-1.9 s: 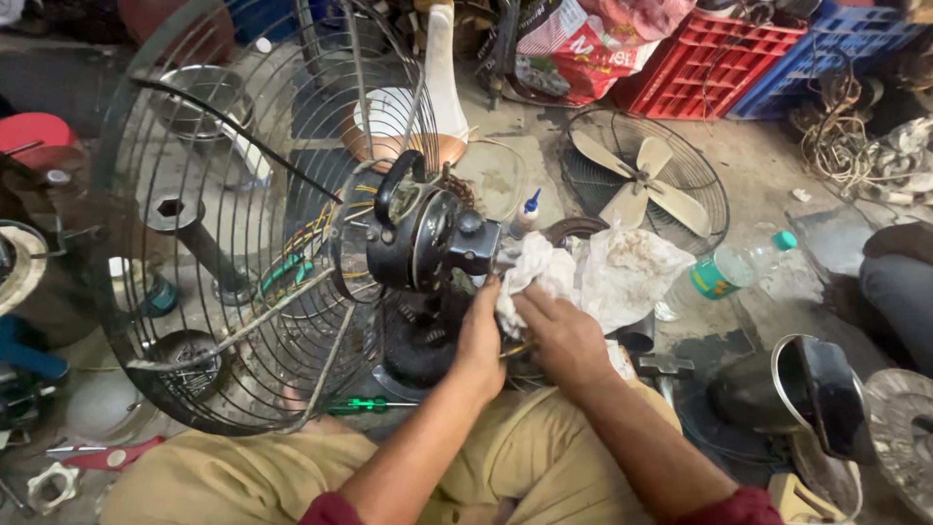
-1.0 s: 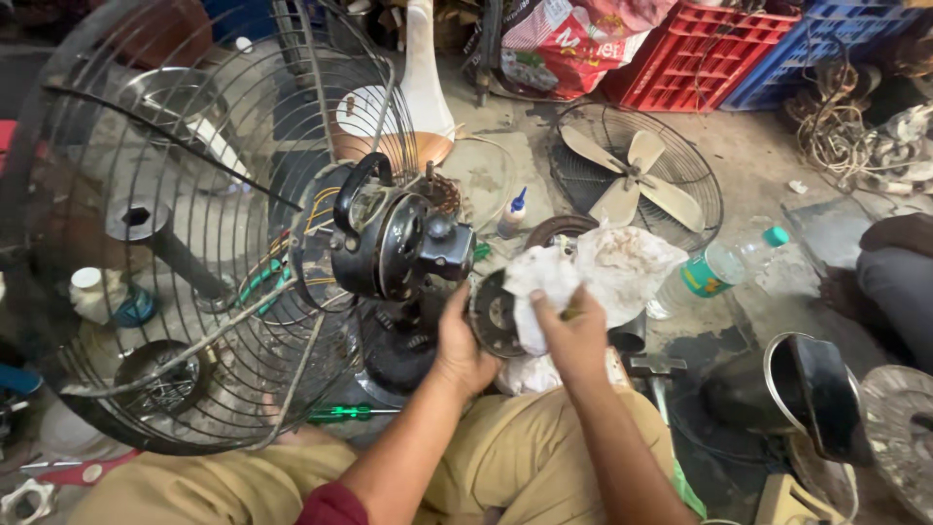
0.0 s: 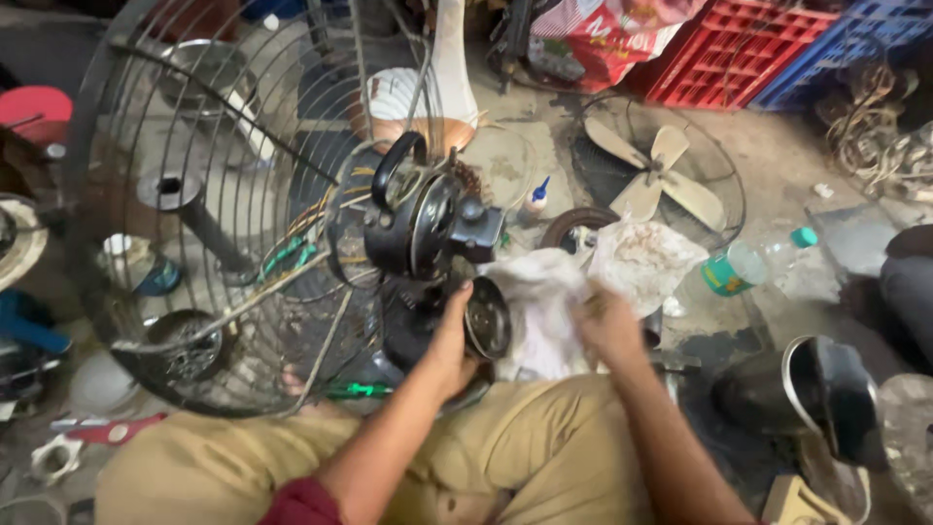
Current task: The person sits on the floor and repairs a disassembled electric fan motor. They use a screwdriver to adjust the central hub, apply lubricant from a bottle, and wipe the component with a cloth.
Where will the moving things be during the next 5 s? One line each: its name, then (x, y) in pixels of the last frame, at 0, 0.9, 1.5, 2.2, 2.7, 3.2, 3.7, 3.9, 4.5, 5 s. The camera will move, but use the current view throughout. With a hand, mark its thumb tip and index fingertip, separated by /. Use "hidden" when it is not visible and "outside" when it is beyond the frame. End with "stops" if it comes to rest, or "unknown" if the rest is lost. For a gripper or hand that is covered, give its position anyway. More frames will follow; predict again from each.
round black motor end cover: (487, 318) (478, 368) (465, 351) (466, 353) (473, 353) (462, 346) (467, 347) (464, 346) (466, 351) (482, 350)
stained white cloth: (583, 292) (535, 293) stops
yellow-handled screwdriver: hidden (518, 381) (524, 363) (514, 386) (521, 384) (520, 381) (521, 380) (519, 378) (497, 361) hidden
left hand: (464, 285)/(492, 291) (436, 326)/(489, 334) (418, 315)/(481, 316) (419, 316)/(486, 320) (439, 325)/(481, 319) (417, 309)/(470, 304) (423, 312)/(480, 314) (418, 311)/(478, 312) (432, 327)/(475, 302) (450, 320)/(482, 322)
right hand: (565, 307)/(578, 287) (498, 387)/(511, 367) (496, 356)/(500, 349) (520, 408)/(509, 375) (518, 400)/(505, 370) (511, 397)/(502, 357) (514, 396)/(505, 358) (514, 394)/(510, 360) (503, 380)/(497, 356) (520, 376)/(517, 344)

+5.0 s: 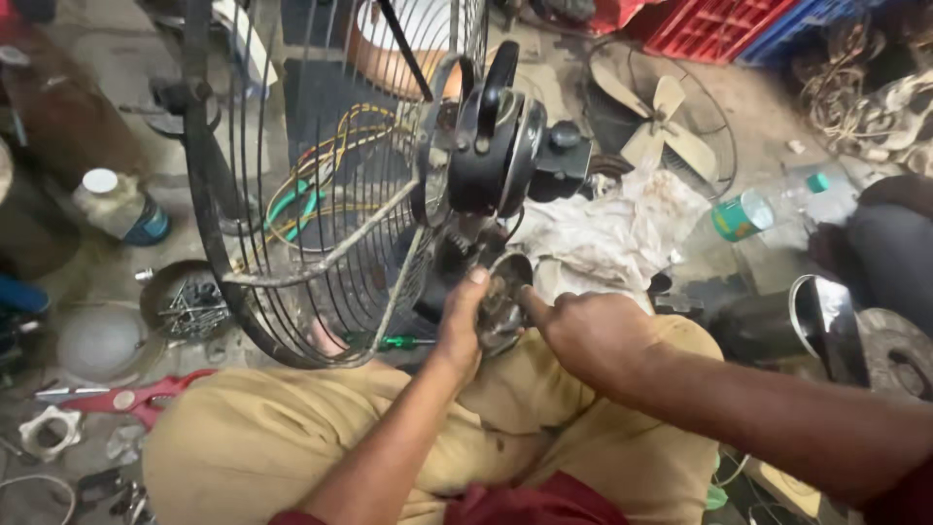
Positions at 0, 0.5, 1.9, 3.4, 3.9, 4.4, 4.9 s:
round black motor end cover: (504, 302) (501, 287) (504, 290) (507, 295) (508, 291) (504, 282) (522, 300)
yellow-handled screwdriver: hidden hidden hidden (530, 294) (534, 296) (579, 306) (614, 320)
left hand: (473, 273)/(500, 274) (463, 258)/(515, 257) (462, 252)/(516, 255) (465, 259)/(511, 259) (471, 266)/(512, 261) (479, 275)/(518, 273) (490, 286)/(521, 287)
right hand: (548, 325)/(540, 294) (550, 304)/(552, 292) (547, 306)/(557, 289) (527, 307)/(538, 290) (531, 309)/(540, 295) (558, 304)/(564, 294) (589, 336)/(587, 311)

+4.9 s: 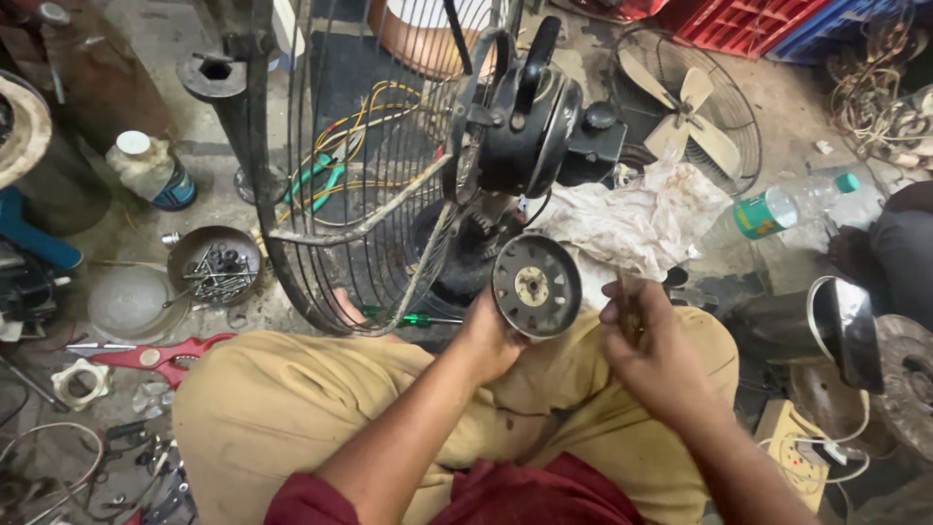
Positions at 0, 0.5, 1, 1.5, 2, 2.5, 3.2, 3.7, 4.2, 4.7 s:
yellow-handled screwdriver: (628, 309) (579, 306) (590, 313) (594, 309) (552, 283) (563, 285) hidden hidden hidden hidden
left hand: (504, 270)/(535, 273) (514, 264)/(544, 267) (512, 260)/(541, 265) (520, 260)/(542, 268) (510, 257)/(527, 268) (513, 259)/(534, 265) (514, 261)/(533, 266) (512, 262)/(532, 267) (512, 260)/(533, 267) (511, 274)/(536, 281)
right hand: (602, 323)/(601, 299) (587, 331)/(575, 296) (587, 331)/(574, 297) (589, 326)/(576, 291) (586, 313)/(568, 277) (581, 302)/(576, 281) (584, 295)/(583, 283) (546, 282)/(558, 277) (550, 292)/(554, 271) (543, 294)/(551, 279)

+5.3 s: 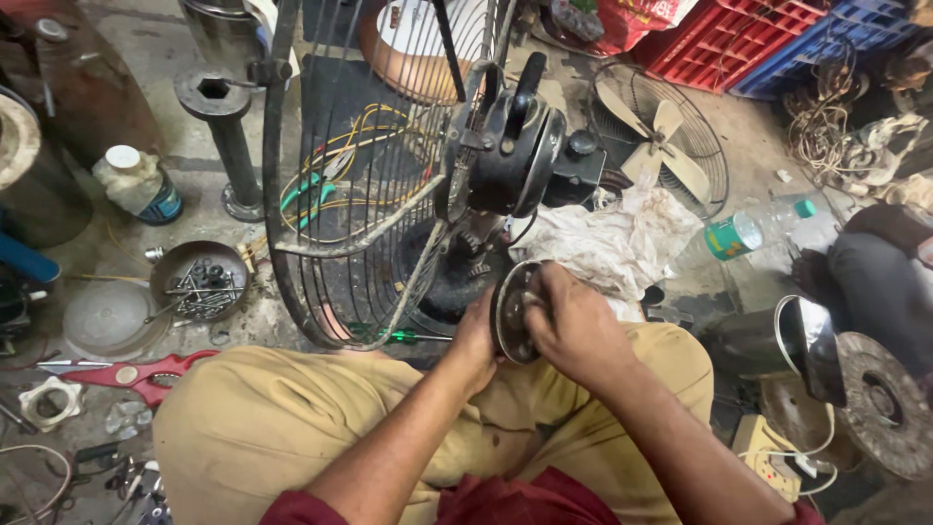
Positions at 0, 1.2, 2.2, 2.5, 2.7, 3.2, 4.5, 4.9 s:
yellow-handled screwdriver: hidden (610, 374) (541, 338) (543, 340) (533, 347) (533, 332) (532, 320) (544, 323)
left hand: (494, 283)/(517, 296) (489, 278)/(517, 279) (490, 278)/(516, 278) (496, 279)/(516, 282) (494, 277)/(519, 280) (495, 276)/(520, 278) (484, 270)/(504, 275) (483, 272)/(502, 278)
right hand: (531, 307)/(541, 290) (611, 351)/(594, 314) (560, 357)/(542, 330) (560, 345)/(534, 338) (549, 363)/(524, 331) (543, 349)/(524, 318) (551, 324)/(541, 313) (537, 334)/(533, 306)

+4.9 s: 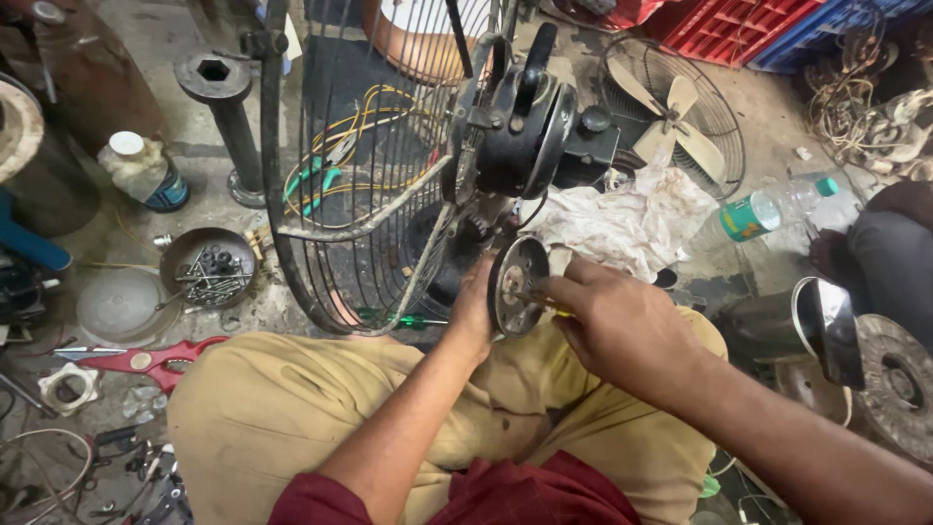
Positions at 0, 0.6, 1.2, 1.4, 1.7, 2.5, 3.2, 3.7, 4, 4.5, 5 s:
round black motor end cover: (519, 286) (521, 284) (521, 290) (520, 291) (521, 290) (519, 273) (527, 306) (524, 301) (521, 296) stops
yellow-handled screwdriver: (554, 308) hidden hidden hidden hidden hidden hidden hidden hidden (578, 332) (584, 330)
left hand: (492, 257)/(512, 263) (493, 258)/(519, 261) (497, 269)/(524, 273) (503, 270)/(527, 273) (501, 269)/(527, 271) (508, 268)/(532, 279) (505, 280)/(533, 278) (502, 282)/(530, 279) (496, 281)/(521, 277) (495, 278)/(517, 273) (499, 283)/(526, 281)
right hand: (547, 319)/(543, 291) (531, 303)/(544, 284) (519, 305)/(527, 290) (521, 308)/(531, 291) (521, 306)/(536, 287) (553, 321)/(557, 314) (530, 333)/(546, 286) (581, 329)/(584, 288) (605, 340)/(598, 283) (591, 353)/(574, 317) (576, 342)/(576, 314)

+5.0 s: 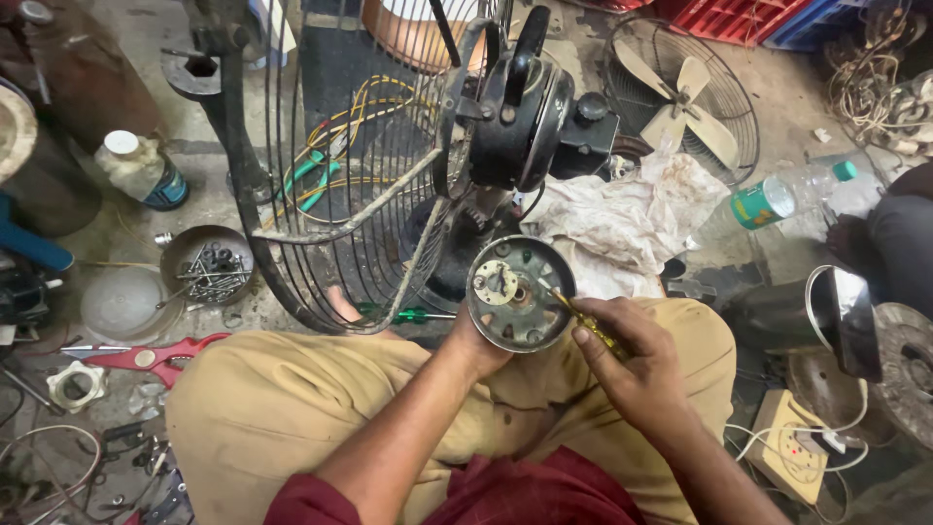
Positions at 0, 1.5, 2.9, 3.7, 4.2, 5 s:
round black motor end cover: (520, 293) (519, 299) (548, 264) (554, 259) (537, 270) (513, 285)
yellow-handled screwdriver: (588, 324) (605, 252) (611, 198) (615, 218) (661, 253) (608, 308)
left hand: (502, 276)/(530, 273) (500, 275)/(522, 272) (524, 231)/(553, 229) (537, 227)/(564, 232) (507, 247)/(533, 240) (487, 267)/(511, 260)
right hand: (579, 336)/(579, 307) (575, 258)/(577, 259) (586, 231)/(585, 219) (572, 254)/(564, 245) (619, 247)/(610, 250) (587, 257)/(583, 262)

